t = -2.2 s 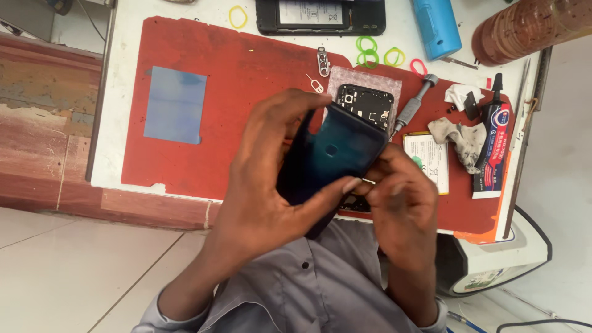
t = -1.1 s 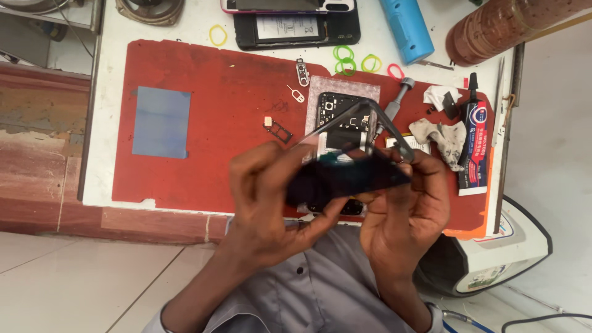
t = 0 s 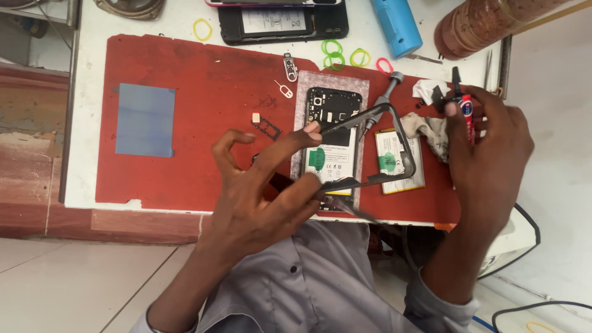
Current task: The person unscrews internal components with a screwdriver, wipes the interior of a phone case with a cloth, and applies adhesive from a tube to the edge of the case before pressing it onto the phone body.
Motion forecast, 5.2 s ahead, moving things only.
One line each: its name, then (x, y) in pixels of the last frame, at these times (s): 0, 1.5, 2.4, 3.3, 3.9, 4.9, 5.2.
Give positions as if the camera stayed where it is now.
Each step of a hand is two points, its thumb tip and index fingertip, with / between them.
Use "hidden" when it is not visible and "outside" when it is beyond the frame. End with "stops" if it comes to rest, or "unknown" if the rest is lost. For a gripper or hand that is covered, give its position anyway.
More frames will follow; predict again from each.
blue phone back cover with frame: (350, 159) (330, 144) (360, 165) (365, 168) (388, 171) (379, 182) (384, 189)
blue and red adhesive tube: (465, 118) (494, 164) (423, 213) (418, 218) (405, 235) (414, 236) (446, 224)
left hand: (323, 194)/(321, 173) (323, 186)/(333, 141) (350, 211)/(349, 185) (366, 243)/(331, 110) (373, 228)/(354, 135) (351, 227)/(321, 150) (353, 231)/(330, 185)
right hand: (449, 104)/(467, 90) (476, 125)/(473, 124) (414, 165)/(417, 164) (428, 172)/(414, 162) (443, 188)/(423, 165) (455, 180)/(436, 188) (459, 204)/(454, 212)

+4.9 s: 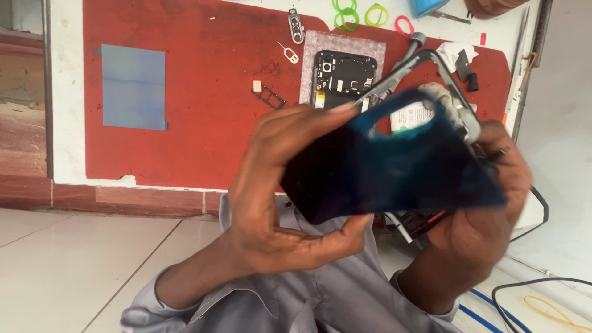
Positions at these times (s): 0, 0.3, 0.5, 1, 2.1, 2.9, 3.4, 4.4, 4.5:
blue phone back cover with frame: (393, 162) (399, 170) (401, 190) (376, 219) (413, 231) (418, 235) (400, 214) (389, 191) (374, 167)
blue and red adhesive tube: (427, 222) (468, 211) (488, 251) (421, 200) hidden hidden (473, 233) (510, 216) (510, 221)
left hand: (359, 214)/(326, 123) (361, 218)/(337, 168) (369, 227)/(389, 228) (376, 273)/(390, 291) (421, 258)/(409, 153) (376, 223)/(425, 151) (374, 220)/(417, 130) (325, 117)/(346, 52) (294, 93)/(312, 32)
right hand: (481, 160)/(455, 168) (486, 189)/(478, 197) (499, 259)/(468, 206) (407, 223)/(349, 162) (417, 251)/(456, 165) (405, 229)/(447, 161) (424, 193)/(462, 146) (436, 174)/(463, 135) (426, 199)/(455, 131)

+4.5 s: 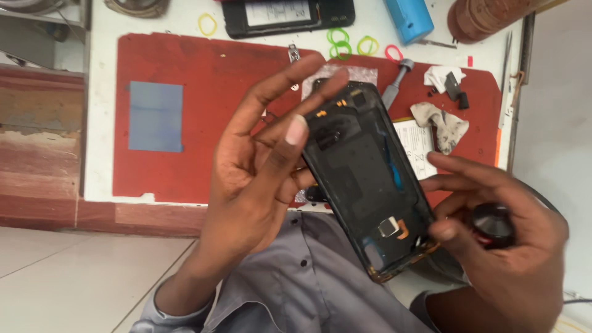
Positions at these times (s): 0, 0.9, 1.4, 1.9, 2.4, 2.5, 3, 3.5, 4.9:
blue phone back cover with frame: (365, 180) (348, 146) (287, 125) (300, 152) (309, 139) (310, 140) (334, 151) (345, 164) (361, 169)
blue and red adhesive tube: (492, 226) (447, 233) (514, 189) (461, 152) (468, 183) (472, 180) (500, 215) (490, 233) (479, 231)
left hand: (293, 120)/(307, 71) (334, 159)/(253, 25) (309, 147)/(184, 48) (340, 152)/(256, 72) (362, 161)/(349, 126) (354, 169)/(366, 136) (354, 165)/(363, 167) (361, 171)/(389, 182) (357, 171)/(349, 121)
right hand: (415, 208)/(439, 147) (466, 205)/(452, 211) (485, 170)/(548, 178) (419, 158)/(447, 123) (440, 191)/(479, 161) (453, 199)/(489, 173) (469, 221)/(522, 206) (464, 208)/(549, 237) (510, 264)/(514, 221)

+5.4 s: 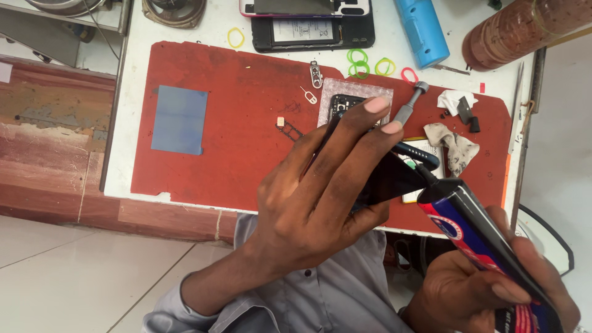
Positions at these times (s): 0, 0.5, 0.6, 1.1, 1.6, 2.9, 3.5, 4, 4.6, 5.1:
blue phone back cover with frame: (387, 180) (398, 185) (400, 189) (394, 185) (393, 186) (394, 186) (392, 187) (392, 187) (386, 186) (366, 168)
blue and red adhesive tube: (486, 254) (505, 255) (506, 256) (485, 252) (478, 250) (488, 263) (484, 258) (482, 264) (473, 258) (519, 275)
left hand: (382, 185)/(380, 131) (380, 185)/(395, 129) (379, 193)/(393, 135) (385, 194)/(384, 134) (388, 197)/(386, 135) (390, 201)/(388, 137) (389, 199)/(387, 139) (393, 201)/(383, 140) (385, 193)/(379, 130) (399, 197)/(350, 101)
right hand: (520, 281)/(534, 246) (494, 226)/(550, 267) (494, 223)/(552, 269) (487, 213)/(529, 284) (484, 220)/(517, 282) (501, 245)/(523, 289) (506, 217)/(527, 283) (506, 277)/(524, 274) (470, 222)/(503, 206) (552, 305)/(553, 258)

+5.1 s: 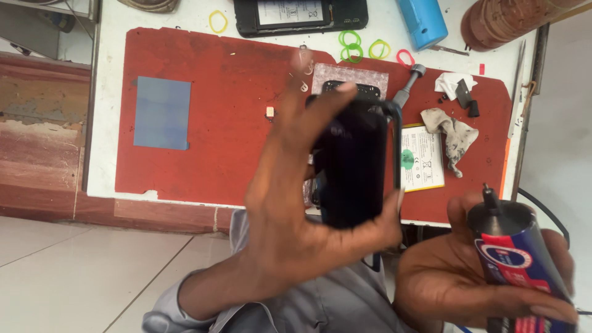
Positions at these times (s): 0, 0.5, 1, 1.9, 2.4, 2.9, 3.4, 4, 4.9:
blue phone back cover with frame: (356, 166) (381, 166) (400, 162) (420, 200) (446, 201) (394, 262) (380, 216) (372, 223) (371, 228)
blue and red adhesive tube: (520, 268) (506, 208) (540, 182) (529, 138) (523, 137) (480, 145) (531, 248) (512, 241) (511, 253)
left hand: (394, 196)/(336, 92) (411, 170)/(345, 103) (431, 213)/(320, 76) (422, 256)/(419, 221) (392, 291)/(393, 108) (362, 290)/(417, 221) (372, 238)/(408, 189) (357, 231)/(409, 188) (374, 263)/(417, 199)
right hand: (555, 301)/(555, 249) (464, 228)/(555, 213) (447, 208)/(561, 191) (540, 191)/(536, 152) (552, 153)/(498, 125) (460, 159)/(486, 126) (575, 291)/outside (546, 285)/(558, 229) (583, 287)/(525, 228)

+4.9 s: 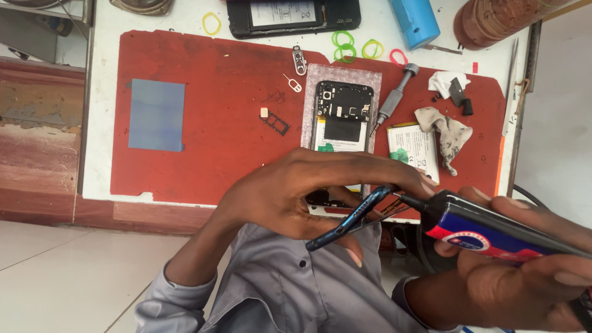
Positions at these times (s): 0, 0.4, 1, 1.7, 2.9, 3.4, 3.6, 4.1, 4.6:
blue and red adhesive tube: (504, 240) (504, 247) (507, 247) (509, 253) (507, 258) (508, 255) (508, 250) (514, 259) (514, 255)
left hand: (369, 249)/(408, 185) (358, 242)/(409, 187) (356, 249)/(406, 189) (360, 253)/(406, 187) (353, 257)/(406, 192) (361, 262)/(406, 184) (361, 258)/(407, 180) (367, 232)/(406, 184) (361, 230)/(412, 188)
right hand: (573, 269)/(519, 217) (551, 269)/(554, 225) (561, 283)/(519, 230) (547, 278)/(546, 227) (513, 263)/(572, 242) outside/(522, 211) (558, 291)/(500, 221) (550, 290)/(508, 222) (551, 274)/(486, 215)

